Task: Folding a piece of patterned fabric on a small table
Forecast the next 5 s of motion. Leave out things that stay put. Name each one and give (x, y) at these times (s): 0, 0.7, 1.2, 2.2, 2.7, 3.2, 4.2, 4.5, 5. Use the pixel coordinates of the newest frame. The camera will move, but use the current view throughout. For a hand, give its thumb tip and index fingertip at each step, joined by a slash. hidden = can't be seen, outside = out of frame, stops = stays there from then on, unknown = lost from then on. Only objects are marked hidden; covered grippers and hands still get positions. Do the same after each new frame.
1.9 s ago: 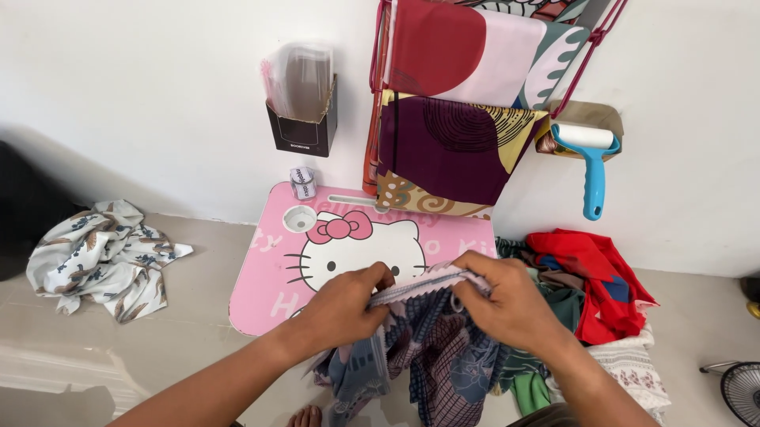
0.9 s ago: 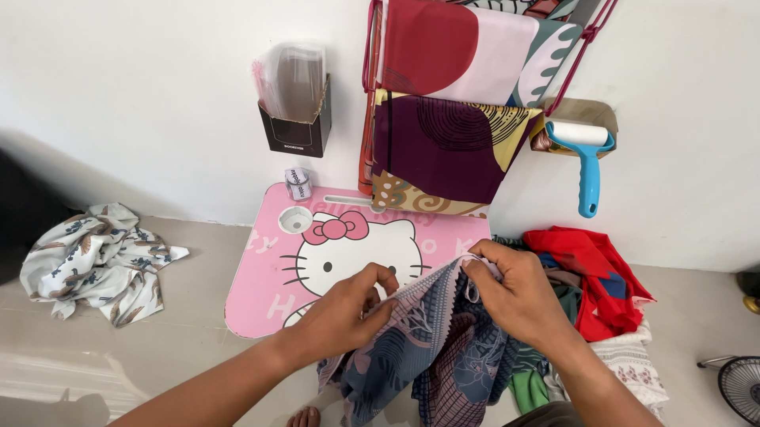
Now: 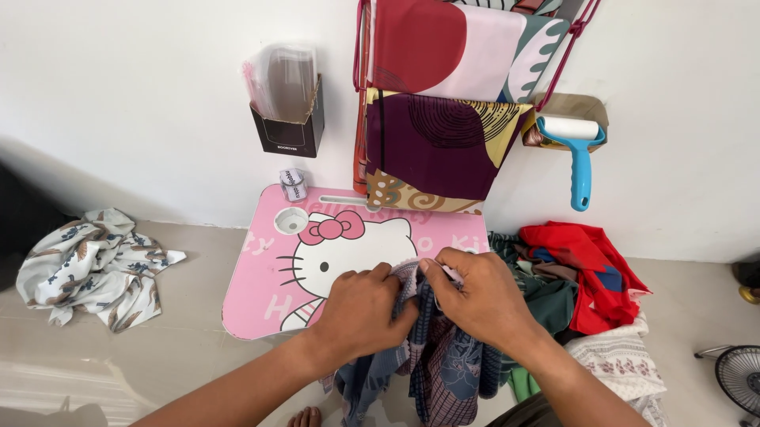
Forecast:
blue and pink patterned fabric: (422, 344) (413, 343) (414, 322) (440, 313) (430, 306) (423, 309) (404, 312) (389, 332) (380, 350)
left hand: (413, 301)/(390, 301) (412, 292)/(399, 291) (374, 293)/(376, 284) (331, 272)/(324, 270) (342, 261)/(328, 238) (346, 261)/(343, 259) (325, 234)/(327, 242) (365, 284)/(337, 295) (391, 308)/(383, 303)
right hand: (422, 264)/(450, 291) (421, 274)/(432, 295) (451, 261)/(457, 279) (576, 235)/(566, 256) (535, 213)/(559, 246) (535, 207)/(554, 244) (488, 235)/(511, 260) (438, 294)/(435, 264) (405, 303)/(408, 298)

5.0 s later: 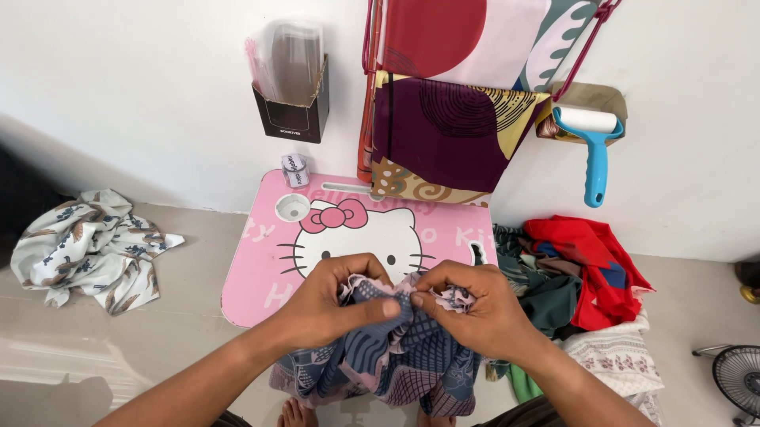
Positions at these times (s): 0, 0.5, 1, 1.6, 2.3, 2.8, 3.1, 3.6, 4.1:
blue and pink patterned fabric: (386, 346) (381, 331) (385, 328) (399, 321) (409, 311) (411, 317) (415, 317) (454, 325) (469, 320)
left hand: (398, 304)/(389, 299) (374, 252)/(379, 260) (386, 244)/(383, 247) (394, 233)/(406, 241) (330, 213)/(343, 224) (339, 219)/(354, 229) (346, 229)/(359, 235) (370, 280)/(378, 278) (420, 308)/(425, 290)
right hand: (412, 299)/(415, 293) (419, 290)/(422, 287) (414, 265)/(425, 265) (403, 255)/(417, 262) (477, 277)/(485, 272) (484, 278)/(485, 268) (499, 257)/(485, 228) (538, 211)/(540, 201) (512, 211)/(528, 204)

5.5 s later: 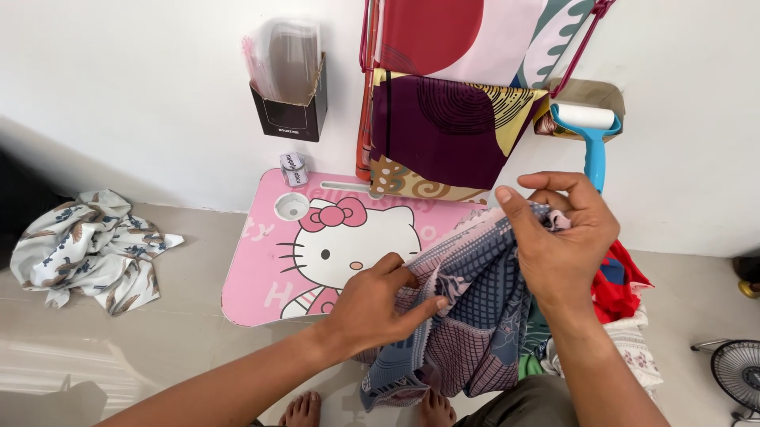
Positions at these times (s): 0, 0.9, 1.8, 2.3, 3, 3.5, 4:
blue and pink patterned fabric: (463, 308) (449, 305) (440, 308) (442, 313) (419, 339) (417, 332) (433, 321)
left hand: (441, 302)/(415, 291) (371, 278)/(368, 281) (362, 278)/(362, 280) (369, 279)/(374, 258) (400, 289)/(406, 289) (376, 291)/(382, 283) (373, 281)/(382, 258)
right hand: (504, 185)/(527, 183) (523, 187)/(537, 190) (503, 244)/(534, 232) (520, 226)/(551, 250) (418, 294)/(420, 296) (458, 287)/(453, 294) (495, 240)/(490, 247)

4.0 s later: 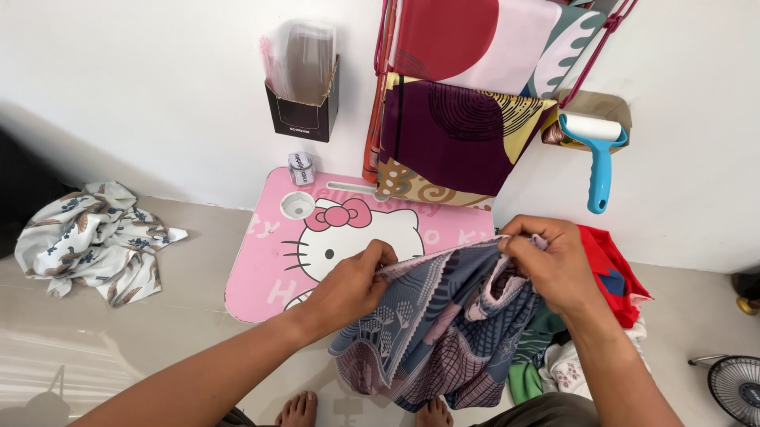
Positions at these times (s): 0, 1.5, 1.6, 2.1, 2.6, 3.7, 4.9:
blue and pink patterned fabric: (437, 323) (461, 322) (461, 322) (460, 323) (447, 318) (444, 326) (436, 333)
left hand: (378, 281)/(388, 259) (429, 316)/(410, 306) (429, 314)/(411, 310) (431, 326)/(410, 311) (387, 288)/(389, 284) (370, 295)/(388, 282) (368, 290)/(360, 285)
right hand: (502, 245)/(496, 251) (504, 229)/(500, 243) (503, 231)/(499, 245) (502, 233)/(498, 247) (527, 233)/(518, 237) (532, 246)/(532, 261) (522, 280)/(512, 282)

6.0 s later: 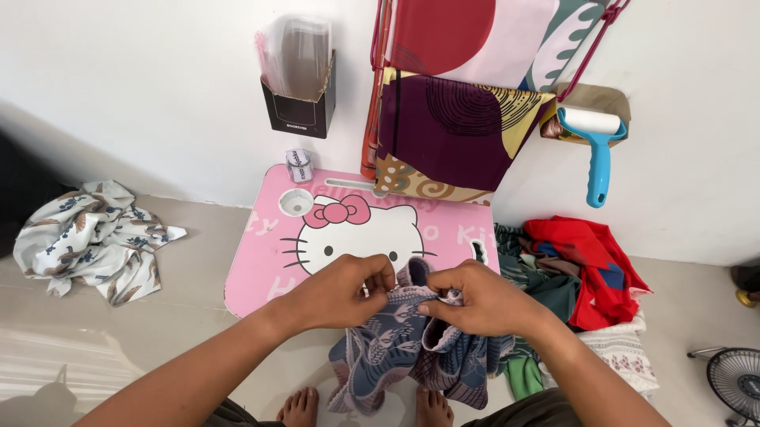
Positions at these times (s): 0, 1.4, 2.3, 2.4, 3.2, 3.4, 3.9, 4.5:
blue and pink patterned fabric: (413, 338) (416, 342) (434, 317) (433, 318) (430, 319) (435, 314) (422, 326) (416, 318)
left hand: (383, 296)/(388, 290) (406, 311)/(395, 305) (396, 285)/(417, 266) (397, 294)/(437, 279) (392, 281)/(403, 281) (388, 296)/(408, 301) (431, 314)/(417, 278) (396, 251)/(400, 260)
right hand: (426, 308)/(450, 311) (429, 307)/(439, 311) (469, 240)/(494, 268) (466, 239)/(490, 270) (461, 241)/(483, 268) (466, 224)/(467, 238) (432, 233)/(424, 208) (428, 230)/(409, 211)

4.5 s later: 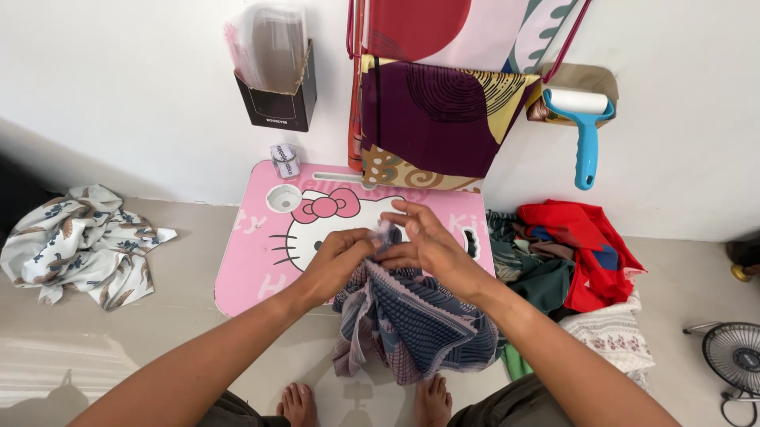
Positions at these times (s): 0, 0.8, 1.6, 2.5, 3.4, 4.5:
blue and pink patterned fabric: (404, 311) (383, 285) (372, 277) (362, 278) (386, 292) (377, 313)
left hand: (382, 243)/(387, 252) (359, 211)/(365, 221) (341, 192)/(342, 202) (343, 193)/(345, 203) (334, 223)/(335, 236) (381, 246)/(381, 284)
right hand: (411, 221)/(394, 202) (415, 295)/(422, 298) (442, 290)/(446, 292) (406, 308)/(412, 300) (476, 237)/(481, 197) (386, 276)/(395, 218)

